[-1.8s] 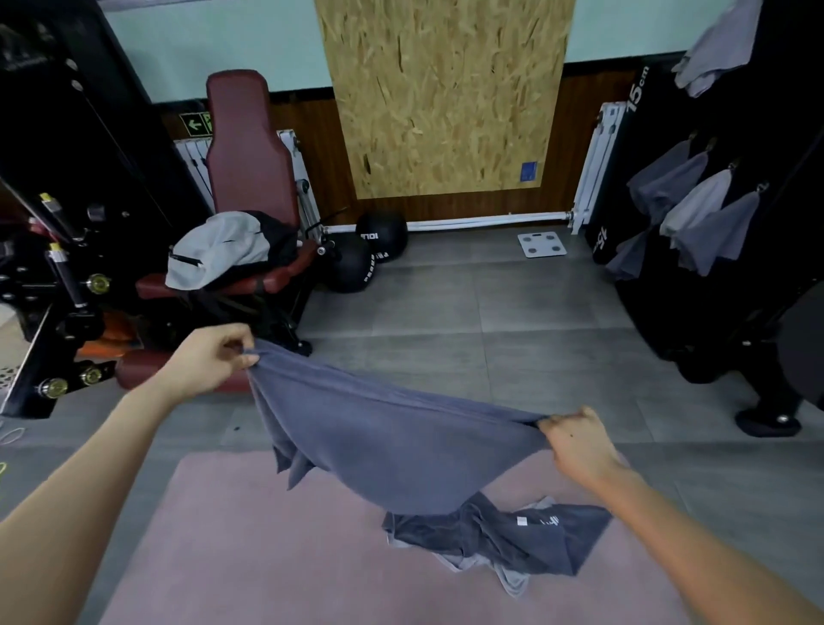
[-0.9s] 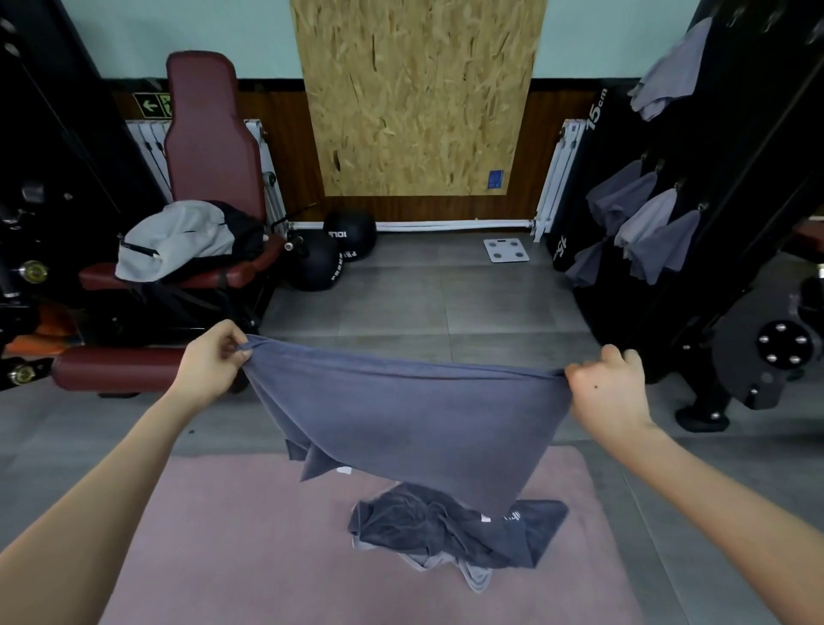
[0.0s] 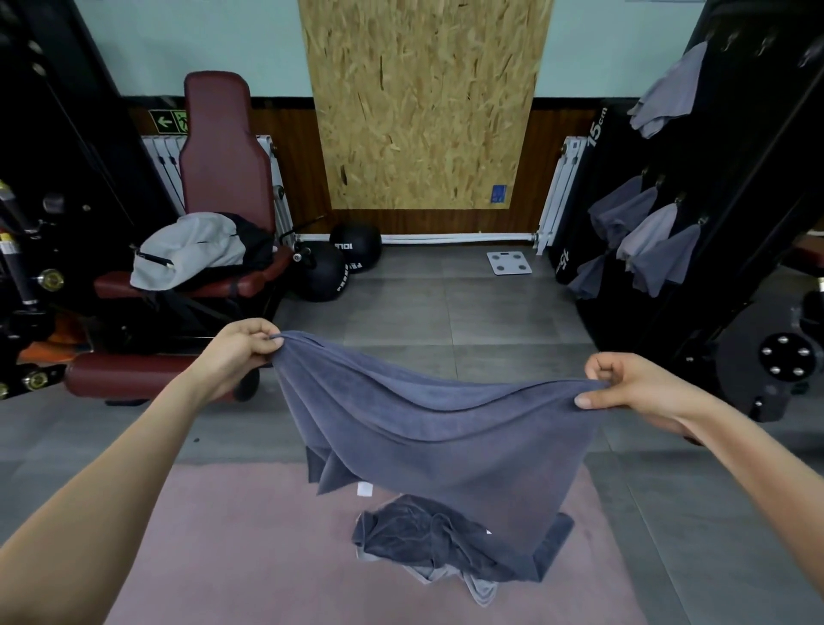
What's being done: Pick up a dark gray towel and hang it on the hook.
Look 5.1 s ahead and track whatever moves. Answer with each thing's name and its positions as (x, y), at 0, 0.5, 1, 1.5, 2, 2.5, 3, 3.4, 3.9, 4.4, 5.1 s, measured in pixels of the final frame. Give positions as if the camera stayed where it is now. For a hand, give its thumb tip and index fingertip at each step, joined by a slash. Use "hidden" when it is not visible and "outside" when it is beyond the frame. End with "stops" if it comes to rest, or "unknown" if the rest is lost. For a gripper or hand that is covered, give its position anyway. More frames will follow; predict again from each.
dark gray towel: (438, 438) (428, 412) (430, 419) (413, 425) (416, 433) (404, 453) (391, 452) (372, 422) (404, 425) (429, 402) (411, 359)
left hand: (280, 344)/(278, 341) (306, 363)/(304, 359) (273, 368)/(292, 362) (307, 391)/(298, 389) (334, 383)/(312, 397) (387, 378)/(382, 385) (384, 391)/(384, 386) (357, 376)/(355, 369) (306, 381)/(306, 373) (354, 340)/(344, 340) (393, 261)/(407, 252)
right hand: (575, 409)/(590, 393) (544, 384)/(580, 381) (561, 361)/(561, 351) (553, 371)/(549, 376) (508, 382)/(518, 384) (395, 394)/(390, 373) (413, 419)/(392, 393) (435, 401)/(444, 388) (444, 377)/(447, 369) (493, 301)/(499, 307) (493, 367)/(478, 344)

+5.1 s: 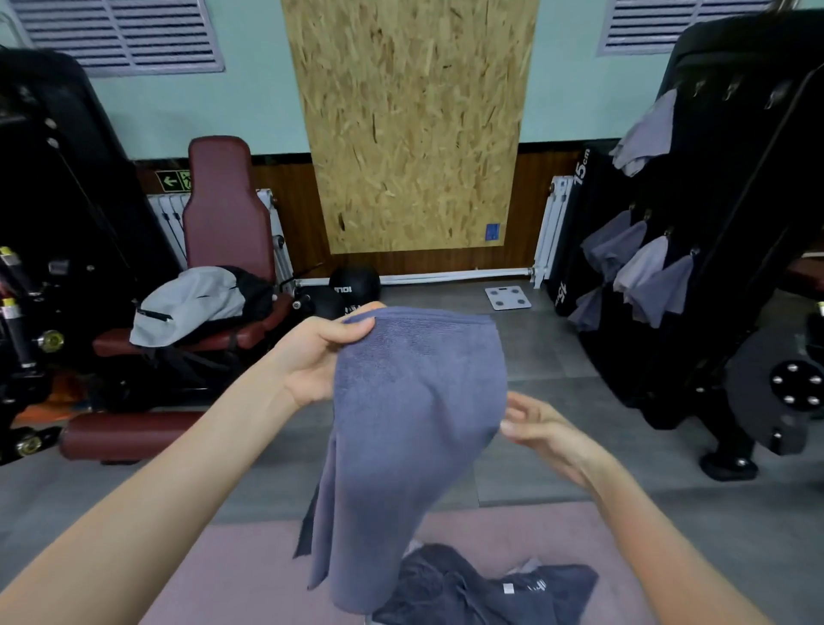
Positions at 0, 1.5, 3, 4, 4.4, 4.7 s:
dark gray towel: (406, 432) (453, 460) (544, 376) (563, 236) (613, 204) (628, 162)
left hand: (382, 333)/(397, 318) (341, 419)/(342, 411) (497, 327)/(478, 317) (541, 215)/(543, 216) (583, 200)/(581, 201) (639, 144)/(657, 126)
right hand: (493, 428)/(477, 399) (470, 409)/(462, 360) (588, 323)/(576, 297) (599, 214)/(602, 210) (624, 172)/(629, 165) (636, 148)/(642, 138)

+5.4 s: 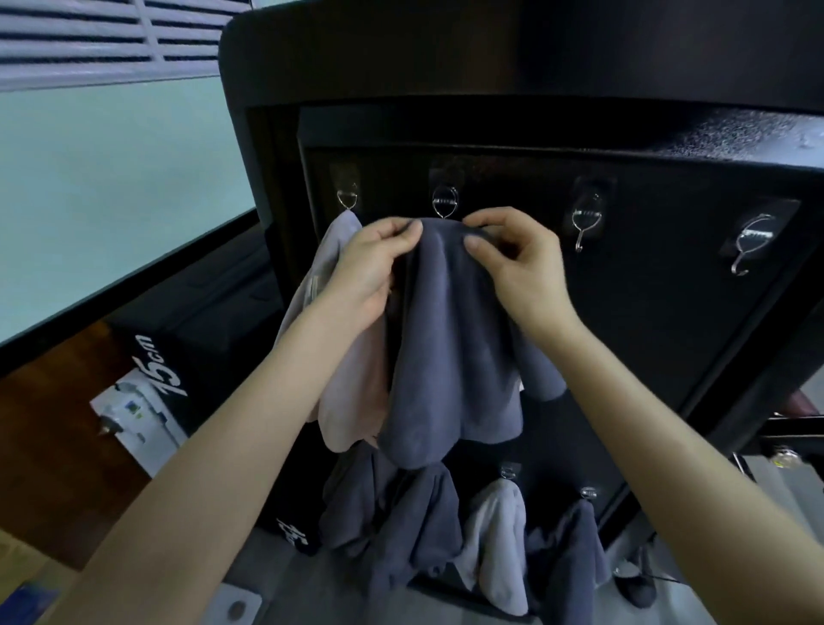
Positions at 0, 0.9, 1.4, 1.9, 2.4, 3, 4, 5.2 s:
dark gray towel: (453, 348) (427, 358) (431, 351) (374, 343) stops
left hand: (422, 227)/(434, 228) (433, 237)/(444, 249) (422, 258)/(430, 228) (628, 404)/(632, 400) outside outside unknown
right hand: (469, 240)/(465, 220) (452, 267)/(449, 239) (478, 276)/(465, 249) (595, 478)/(590, 471) outside unknown

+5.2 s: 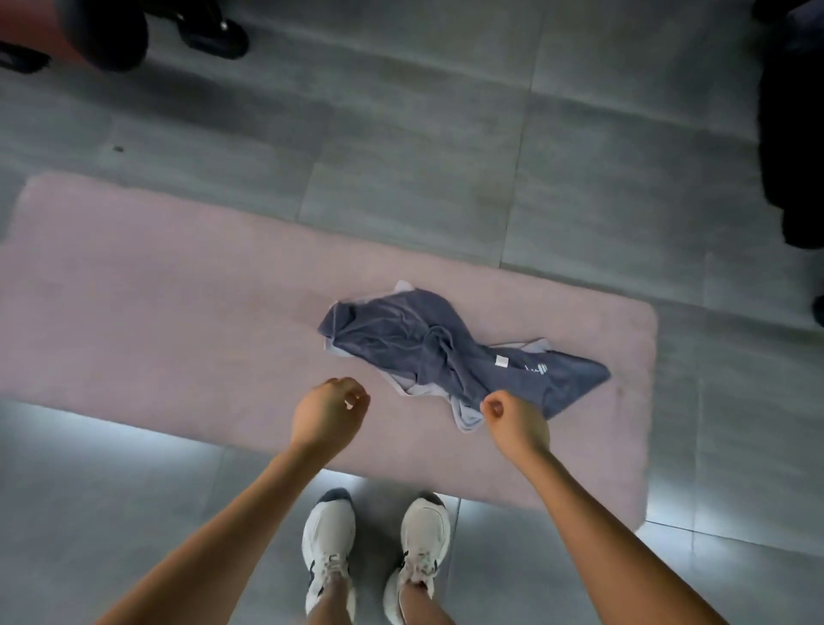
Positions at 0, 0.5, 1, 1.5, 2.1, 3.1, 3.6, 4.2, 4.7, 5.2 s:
dark gray towel with white logo: (453, 354) (445, 354) (454, 355) (487, 368) (503, 215) hidden hidden hidden hidden hidden
left hand: (362, 396)/(363, 404) (422, 365)/(415, 364) (433, 370)/(431, 370) (511, 322)/(521, 329) unknown
right hand: (486, 400)/(487, 403) (454, 377)/(459, 371) (467, 381)/(475, 369) (557, 352)/(551, 343) outside unknown

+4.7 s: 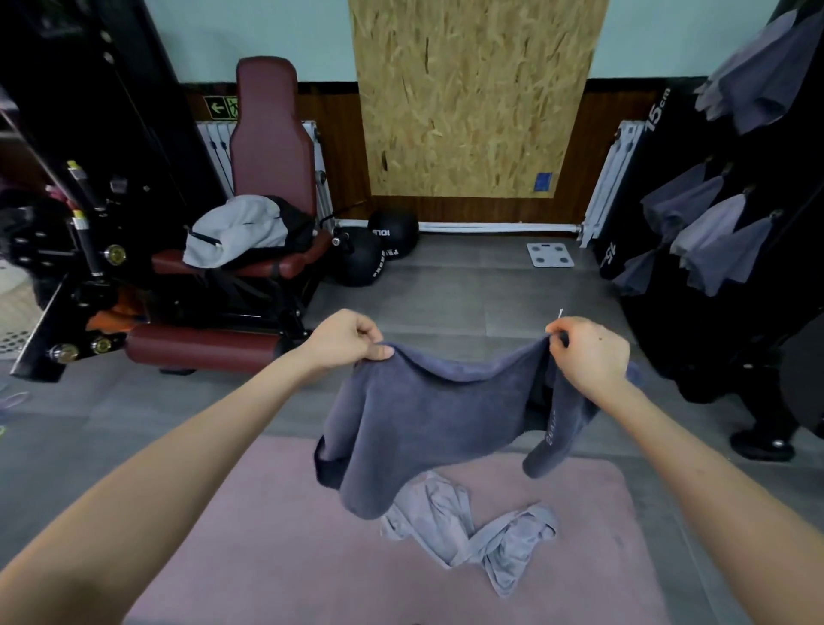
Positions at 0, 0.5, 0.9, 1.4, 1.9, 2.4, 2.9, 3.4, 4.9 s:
dark gray towel with white logo: (444, 415) (441, 442) (486, 428) (513, 387) (479, 422) (443, 439) (486, 421) (442, 414) (418, 439)
left hand: (395, 352)/(382, 355) (469, 341)/(455, 341) (425, 388)/(426, 382) (417, 374)/(425, 355) (401, 333)/(389, 344) (496, 358)/(478, 365) (455, 348)/(455, 348) (444, 292)/(459, 288) (326, 354)/(333, 347)
right hand: (560, 332)/(547, 328) (460, 349)/(454, 345) (520, 302)/(512, 306) (571, 323)/(569, 327) (567, 365)/(561, 349) (477, 355)/(481, 338) (500, 351)/(490, 323) (494, 373)/(491, 345) (501, 442)/(506, 440)

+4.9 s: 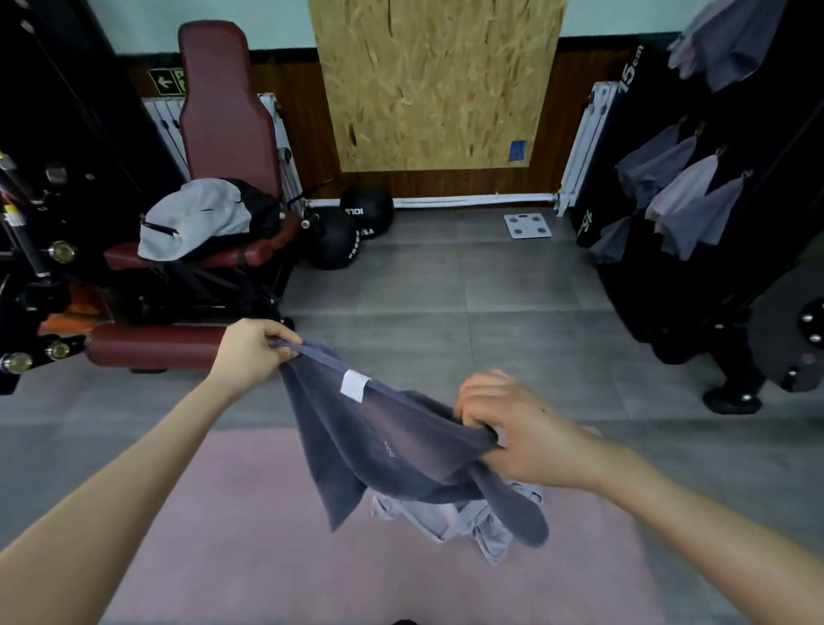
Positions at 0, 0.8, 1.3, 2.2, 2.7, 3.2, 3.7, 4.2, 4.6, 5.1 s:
dark gray towel with white logo: (393, 438) (389, 402) (373, 428) (389, 426) (401, 452) (408, 413) (413, 411) (465, 434) (477, 450) (471, 407)
left hand: (291, 352)/(298, 344) (294, 302)/(310, 299) (228, 331)/(240, 321) (219, 368)/(228, 362) (220, 375)/(226, 369) (247, 405)/(257, 397) (280, 329)/(293, 318) (459, 335)/(471, 308) (482, 344)/(483, 339) (363, 312)/(369, 301)
right hand: (478, 438)/(483, 438) (532, 433)/(525, 433) (505, 442)/(528, 433) (542, 436)/(559, 439) (546, 392)/(547, 384) (570, 366)/(576, 355) (550, 323)/(562, 320) (456, 323)/(458, 321) (493, 323)/(501, 261) (579, 303)/(578, 297)

